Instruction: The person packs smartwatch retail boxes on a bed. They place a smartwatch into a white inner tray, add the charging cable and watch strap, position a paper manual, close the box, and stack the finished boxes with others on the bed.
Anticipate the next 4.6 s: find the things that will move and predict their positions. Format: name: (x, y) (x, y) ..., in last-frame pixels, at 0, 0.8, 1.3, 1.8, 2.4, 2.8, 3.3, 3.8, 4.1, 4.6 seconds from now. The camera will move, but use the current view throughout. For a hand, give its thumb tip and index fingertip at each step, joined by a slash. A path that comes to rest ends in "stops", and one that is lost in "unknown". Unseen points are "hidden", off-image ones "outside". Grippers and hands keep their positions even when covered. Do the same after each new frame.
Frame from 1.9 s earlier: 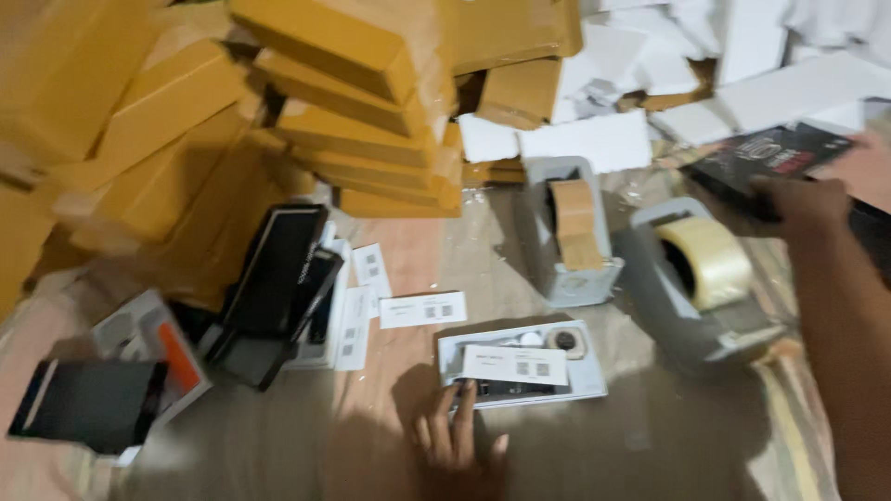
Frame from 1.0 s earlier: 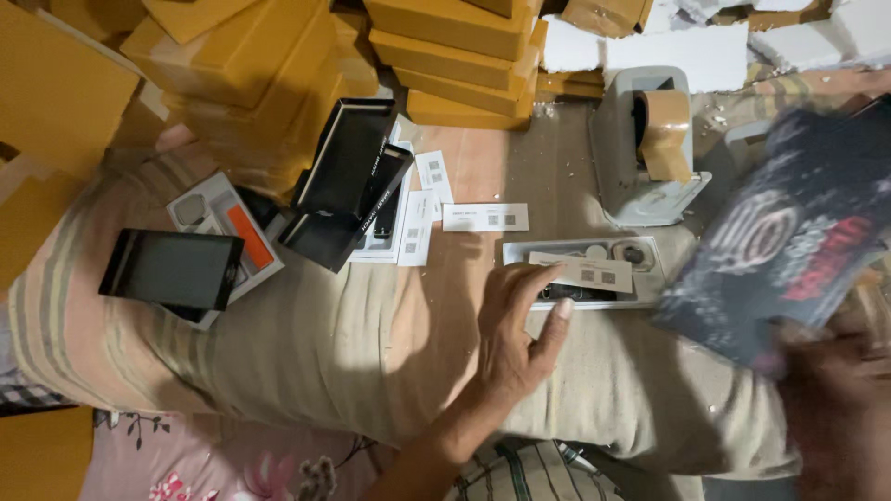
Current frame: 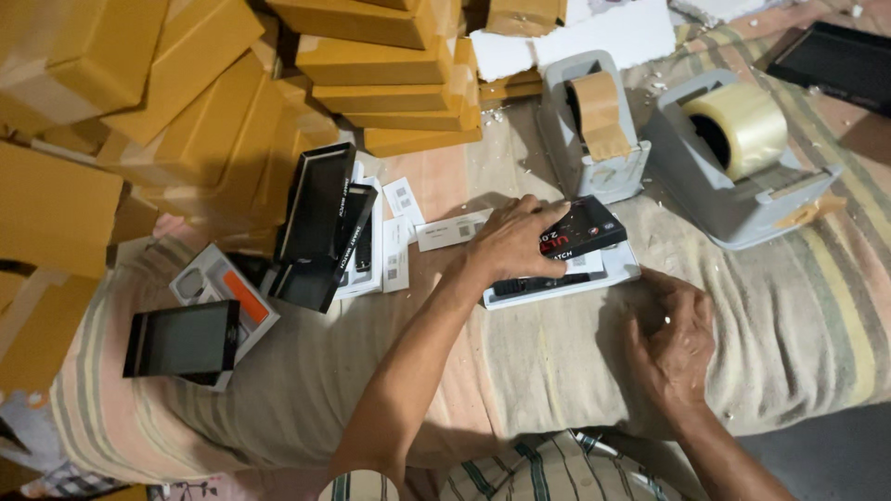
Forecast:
black printed smartwatch box lid: (560, 237) (567, 271) (565, 276) (566, 285) (574, 290) (561, 287) stops
left hand: (557, 274)/(562, 206) (585, 313)/(592, 236) (525, 302)/(496, 261) (540, 259)/(524, 252) (552, 237)/(538, 264) (606, 217)/(595, 235) (735, 105)/(713, 149) (753, 156)/(739, 162) (760, 169)/(737, 172) (755, 174)/(733, 171)
right hand: (631, 313)/(650, 281) (647, 301)/(680, 272) (623, 278)/(642, 255) (574, 256)/(593, 240) (582, 246)/(592, 238) (836, 179)/(861, 164) (787, 158)/(804, 123) (850, 194)/(875, 158) (846, 221)/(879, 188) (845, 221)/(882, 189)

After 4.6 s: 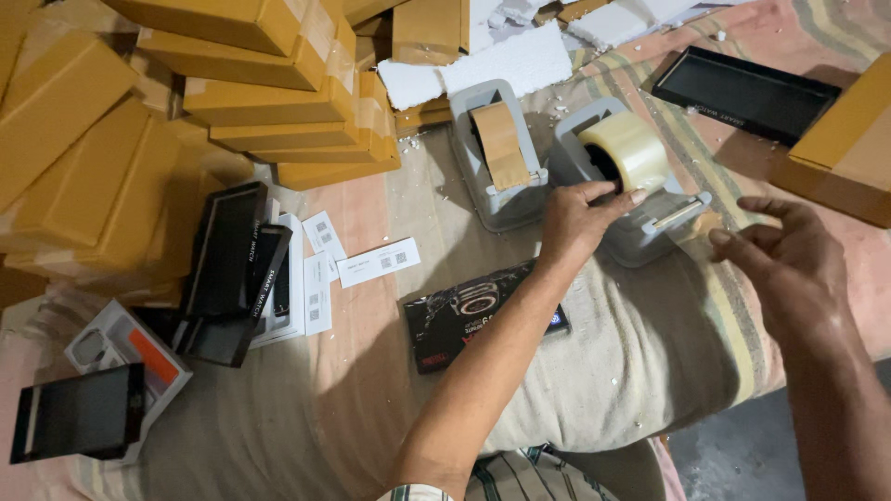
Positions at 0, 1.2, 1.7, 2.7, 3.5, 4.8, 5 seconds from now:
black printed smartwatch box lid: (476, 315) (476, 315) (488, 312) (500, 311) (513, 306) (495, 275) (494, 270)
strip of clear tape: hidden (685, 243) (559, 374) (513, 368) (515, 359) hidden hidden
left hand: (641, 196)/(627, 191) (671, 236)/(660, 248) (554, 371)/(549, 360) (487, 350)/(470, 313) (508, 346)/(487, 276) (491, 298)/(464, 290) (488, 296)/(462, 290)
right hand: (717, 237)/(746, 205) (686, 253)/(713, 230) (585, 373)/(609, 350) (513, 364)/(542, 365) (517, 376)/(547, 354) (502, 317)/(536, 269) (516, 321)/(534, 279)

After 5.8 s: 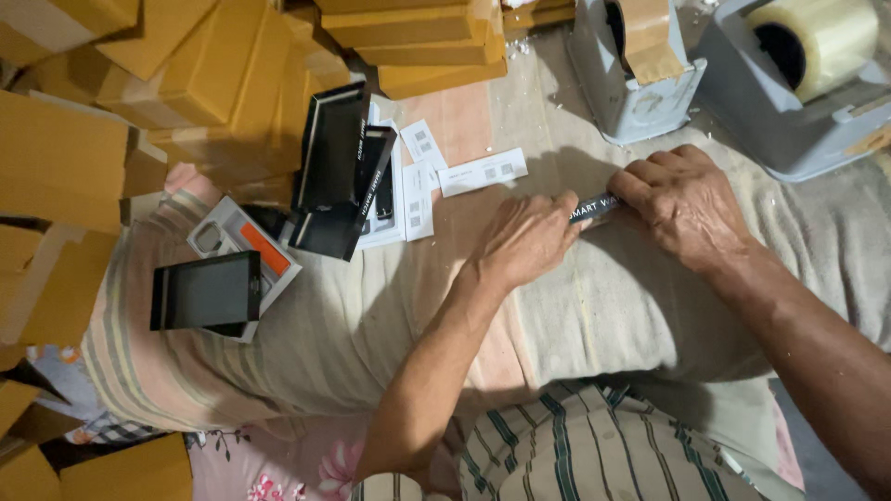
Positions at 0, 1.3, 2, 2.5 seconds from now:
black printed smartwatch box lid: (601, 206) (599, 246) (595, 246) (604, 233)
left hand: (579, 225)/(558, 219) (565, 301)/(499, 199) (565, 303)/(531, 209) (570, 258)/(543, 227)
right hand: (620, 214)/(621, 191) (609, 242)/(642, 173) (596, 259)/(626, 183) (649, 242)/(661, 202)

